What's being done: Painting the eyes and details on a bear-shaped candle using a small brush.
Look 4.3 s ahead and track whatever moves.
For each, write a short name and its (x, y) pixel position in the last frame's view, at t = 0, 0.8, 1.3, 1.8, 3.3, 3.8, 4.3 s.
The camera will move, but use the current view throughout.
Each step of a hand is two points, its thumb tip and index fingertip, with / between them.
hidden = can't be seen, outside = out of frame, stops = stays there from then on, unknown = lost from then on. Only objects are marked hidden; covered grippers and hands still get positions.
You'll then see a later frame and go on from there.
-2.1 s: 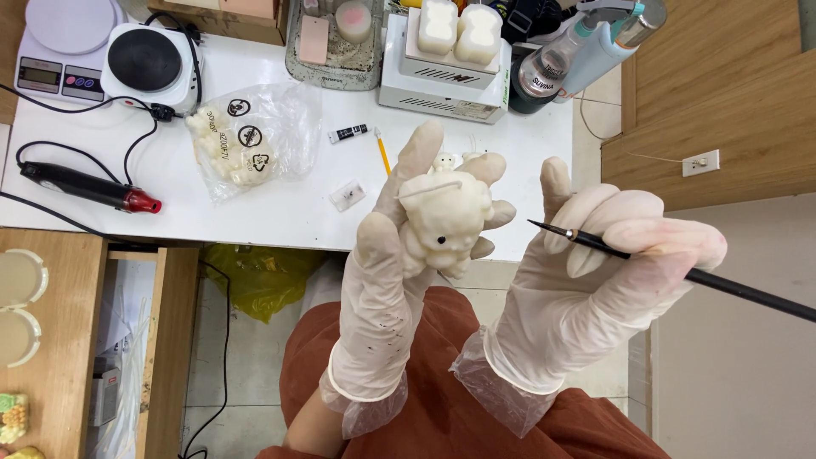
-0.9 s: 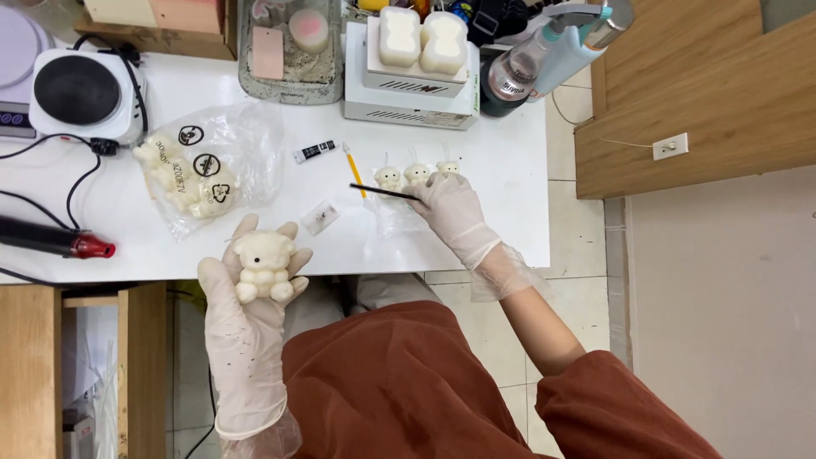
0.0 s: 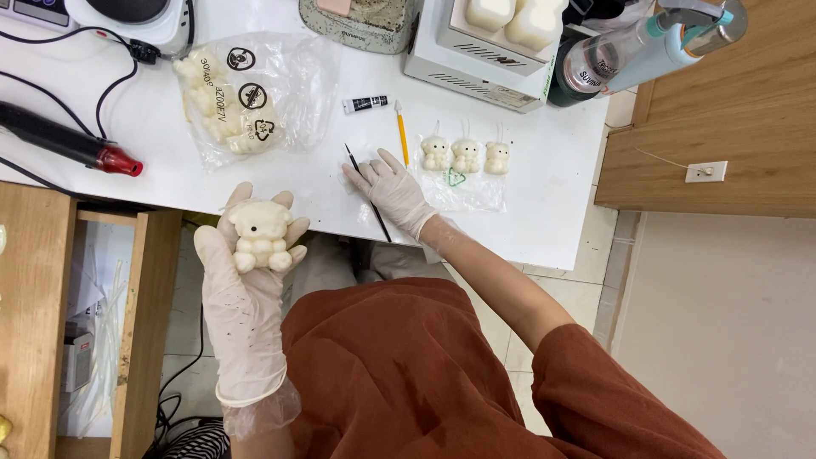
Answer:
large cream bear-shaped candle: (261, 236) (271, 240) (277, 245) (276, 243) (498, 297) (487, 307) (488, 323)
thin black paintbrush: (369, 194) (349, 203) (360, 209) stops
yellow sculpting tool with white tips: (403, 138) (403, 138) (403, 138) (397, 135) outside hidden hidden
left hand: (192, 231)/(245, 188) (203, 242)/(256, 191) (206, 247)/(259, 194) (207, 245)/(261, 194) (392, 324)/(474, 133) (442, 449)/(443, 126) (433, 434)/(426, 158)
right hand: (370, 185)/(346, 166) (365, 191)/(385, 184) (379, 197)/(390, 196) (394, 155)/(407, 152) outside/(753, 364) outside/(695, 382) outside/(648, 425)

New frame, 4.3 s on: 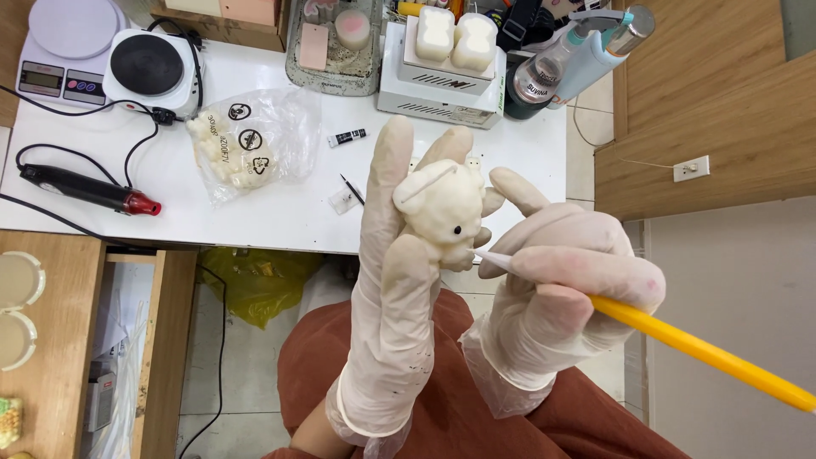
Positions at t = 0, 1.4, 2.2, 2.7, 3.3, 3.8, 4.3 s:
large cream bear-shaped candle: (442, 213) (440, 209) (441, 212) (437, 212) (438, 214) (432, 203) (359, 146)
yellow sculpting tool with white tips: (663, 331) (656, 305) (668, 317) (663, 320) (666, 319) (644, 292) (486, 353)
left hand: (403, 247)/(391, 129) (394, 245)/(394, 125) (399, 263)/(397, 122) (400, 259)/(395, 127) (387, 256)/(393, 125) (395, 244)/(392, 123) (324, 155)/(317, 98)
right hand: (570, 314)/(560, 258) (555, 277)/(538, 249) (555, 288)/(534, 246) (545, 284)/(527, 249) (547, 285)/(523, 259) (532, 258)/(517, 243) (423, 315)/(438, 308)

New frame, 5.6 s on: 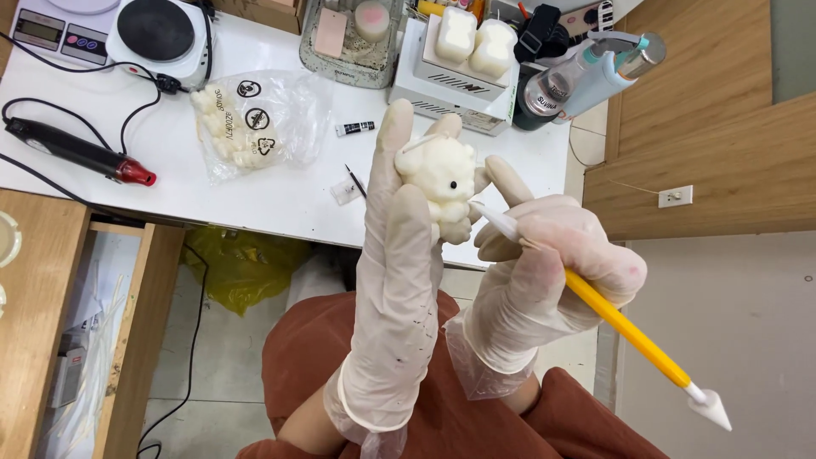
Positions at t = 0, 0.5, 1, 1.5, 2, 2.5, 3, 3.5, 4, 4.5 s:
large cream bear-shaped candle: (439, 182) (446, 184) (445, 184) (446, 185) (445, 186) (436, 183) (415, 168) (406, 165) (456, 199) (491, 210)
yellow sculpting tool with white tips: (599, 305) (591, 310) (587, 307) (584, 309) (582, 308) (594, 325) (607, 310) (593, 344) (648, 321) (649, 340)
left hand: (398, 201)/(392, 112) (419, 212)/(387, 124) (420, 215)/(389, 116) (421, 213)/(391, 118) (419, 215)/(388, 129) (409, 208)/(383, 129) (402, 206)/(354, 126) (387, 199)/(348, 114) (404, 196)/(427, 111) (444, 207)/(468, 120)
right hand: (535, 249)/(540, 240) (538, 250)/(553, 243) (534, 252)/(546, 238) (533, 248)/(542, 237) (531, 251)/(532, 237) (549, 279)/(557, 258) (526, 276)/(526, 273) (513, 297)/(521, 296) (588, 280)/(579, 254) (582, 287)/(574, 266)

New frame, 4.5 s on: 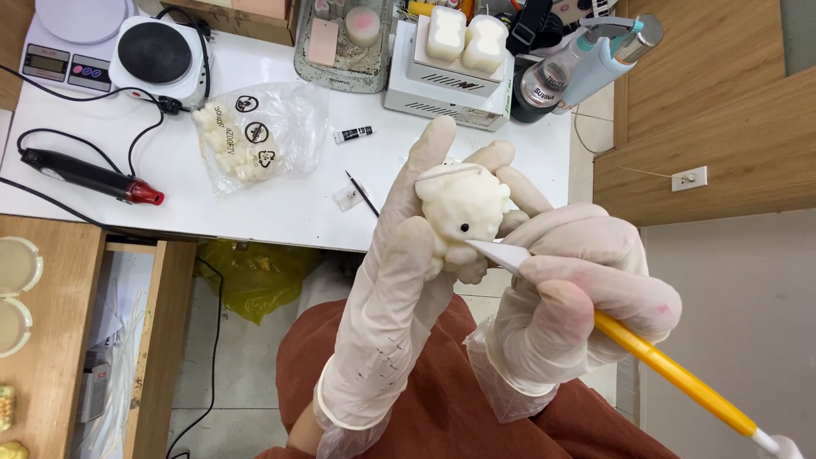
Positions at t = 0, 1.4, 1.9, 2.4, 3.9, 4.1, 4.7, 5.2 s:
large cream bear-shaped candle: (463, 218) (465, 244) (465, 241) (466, 242) (467, 237) stops
yellow sculpting tool with white tips: (632, 343) (601, 368) (599, 365) (598, 365) (583, 360) stops
left hand: (404, 225)/(437, 125) (391, 235)/(461, 152) (394, 231)/(459, 155) (390, 232)/(461, 154) (391, 230)/(450, 154) (398, 222)/(452, 151) (400, 223)/(447, 155) (410, 239)/(452, 152)
right hand: (558, 294)/(555, 268) (541, 335)/(545, 289) (541, 333)/(547, 284) (538, 333)/(547, 286) (511, 320)/(529, 278) (526, 325)/(549, 283) (519, 316)/(520, 272) (531, 319)/(532, 277)

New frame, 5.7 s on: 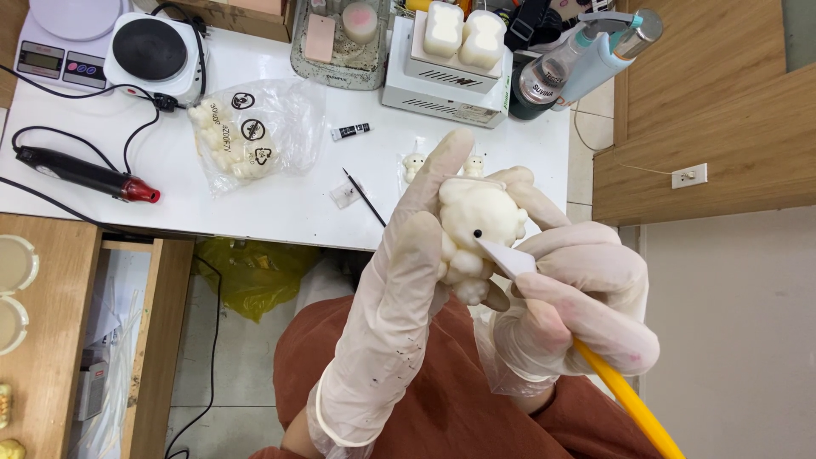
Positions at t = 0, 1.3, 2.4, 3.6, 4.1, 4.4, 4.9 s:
large cream bear-shaped candle: (478, 235) (469, 220) (444, 253) (476, 266) stops
yellow sculpting tool with white tips: (598, 362) (658, 401) (710, 360) (651, 402) (646, 400) (631, 413) (627, 414)
left hand: (412, 233)/(453, 148) (413, 219)/(441, 127) (366, 213)/(449, 153) (388, 282)/(449, 167) (391, 280)/(446, 165) (393, 291)/(446, 168) (396, 294)/(443, 171)
right hand: (528, 330)/(530, 280) (644, 372)/(624, 326) (663, 332)/(646, 316) (625, 365)/(597, 319) (599, 348)/(602, 320) (600, 372)/(594, 328) (608, 393)/(581, 324)

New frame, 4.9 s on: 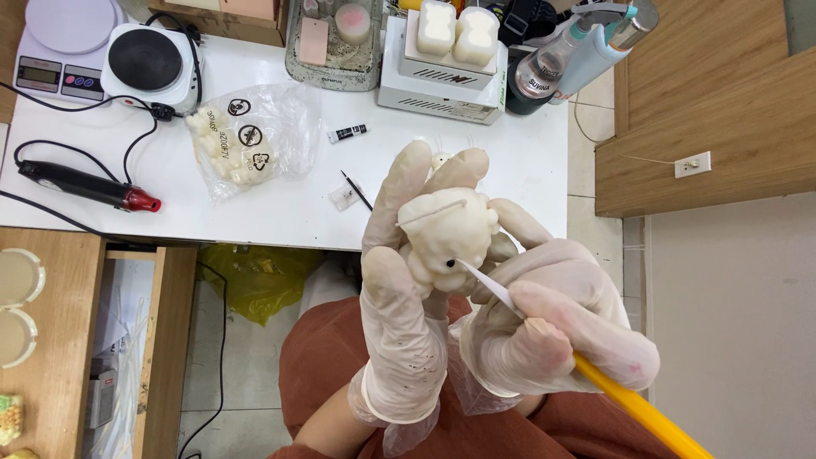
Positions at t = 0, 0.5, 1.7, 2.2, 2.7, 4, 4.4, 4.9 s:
large cream bear-shaped candle: (446, 238) (447, 238) (450, 237) (413, 219) (396, 202) (391, 222) stops
yellow sculpting tool with white tips: (594, 375) (596, 374) (610, 367) (548, 388) (510, 368) (527, 353) stops
left hand: (362, 267)/(416, 152) (363, 266)/(414, 155) (370, 265)/(421, 151) (341, 249)/(385, 132) (356, 218)/(362, 127) (354, 294)/(325, 170) (358, 294)/(326, 177) (363, 296)/(327, 182)
right hand: (571, 353)/(553, 294) (560, 344)/(553, 297) (565, 331)/(574, 294) (541, 394)/(530, 331) (457, 341)/(451, 315) (498, 337)/(482, 268) (492, 331)/(474, 269) (486, 330)/(468, 267)

